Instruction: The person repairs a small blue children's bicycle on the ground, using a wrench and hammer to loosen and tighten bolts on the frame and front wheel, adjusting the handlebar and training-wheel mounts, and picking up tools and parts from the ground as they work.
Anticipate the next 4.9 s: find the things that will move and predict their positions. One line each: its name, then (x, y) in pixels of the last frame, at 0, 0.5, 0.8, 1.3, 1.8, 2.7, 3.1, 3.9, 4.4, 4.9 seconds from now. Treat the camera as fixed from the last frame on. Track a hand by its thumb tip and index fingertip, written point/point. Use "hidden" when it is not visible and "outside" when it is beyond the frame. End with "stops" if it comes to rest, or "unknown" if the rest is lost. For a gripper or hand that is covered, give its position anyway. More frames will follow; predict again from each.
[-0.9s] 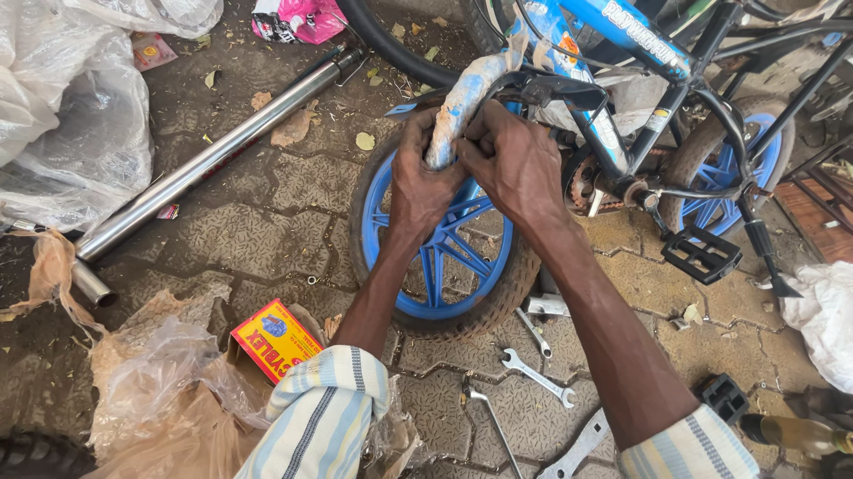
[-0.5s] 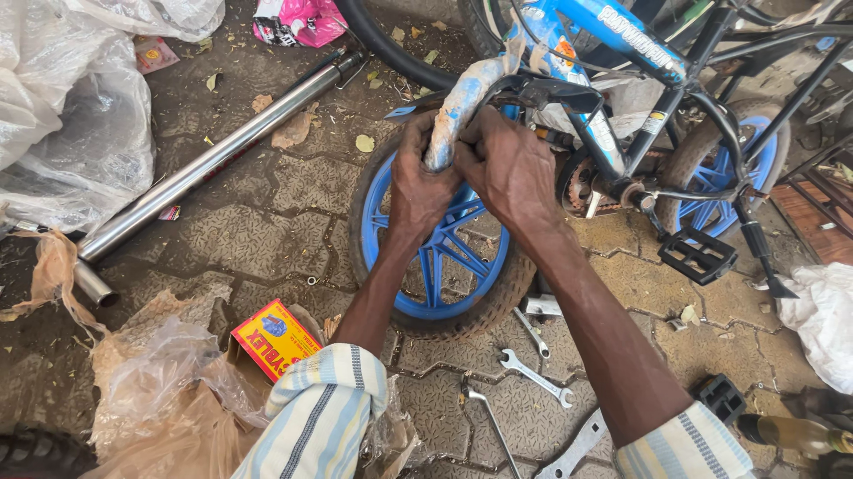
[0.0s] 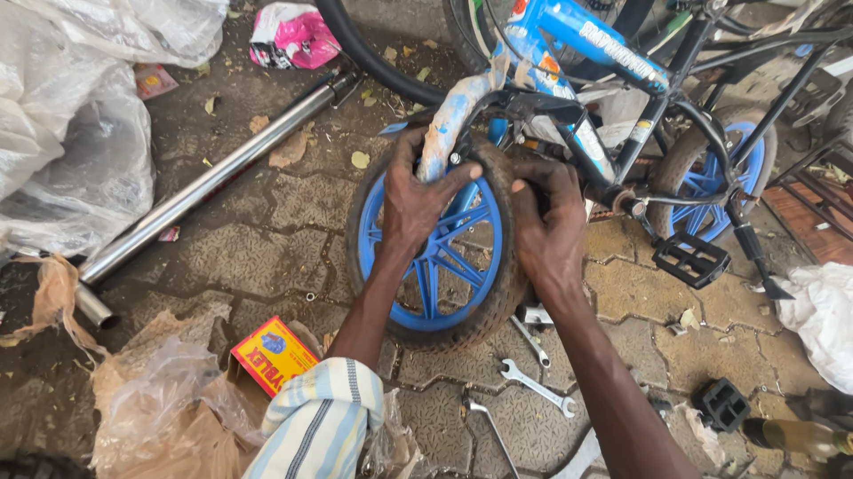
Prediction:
silver ring spanner: (529, 339) (529, 339) (526, 345) (521, 353) (530, 181) (521, 118) (462, 233) (526, 105) (541, 106) (543, 175)
left hand: (477, 172)/(439, 135) (475, 170)/(438, 134) (482, 179)/(436, 123) (485, 170)/(446, 117) (488, 172)/(449, 124) (504, 167)/(460, 117) (497, 163)/(458, 117) (506, 175)/(465, 111) (506, 172)/(464, 113) (506, 172)/(465, 119)
right hand: (521, 186)/(521, 175) (534, 232)/(533, 221) (479, 307)/(512, 285) (505, 296)/(517, 290) (539, 187)/(530, 164) (511, 137)/(518, 129) (469, 189)/(473, 197) (511, 125)/(509, 119) (503, 135)/(503, 133) (510, 163)/(512, 162)

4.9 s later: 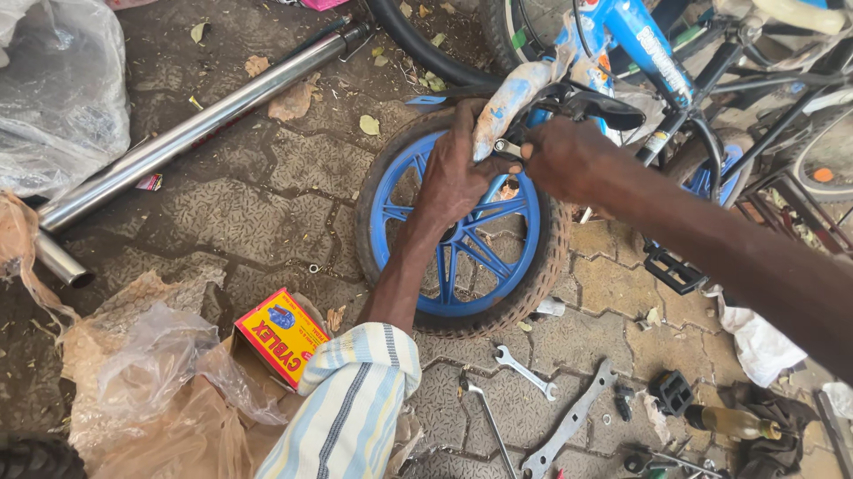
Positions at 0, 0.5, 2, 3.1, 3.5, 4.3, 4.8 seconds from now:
small blue children's bicycle: (608, 141) (610, 151) (622, 139) (629, 148) (636, 138) (638, 160) (639, 160)
silver ring spanner: (586, 177) (567, 230) hidden hidden hidden hidden hidden
left hand: (529, 164)/(494, 102) (526, 157)/(493, 98) (448, 174)/(444, 98) (519, 197)/(451, 120) (512, 195)/(467, 101) (381, 195)/(396, 138) (398, 133)/(422, 23)
right hand: (531, 155)/(528, 152) (510, 171)/(511, 155) outside (683, 37)/(695, 51) (709, 43)/(716, 53) (706, 68)/(702, 48) (689, 46)/(715, 41)

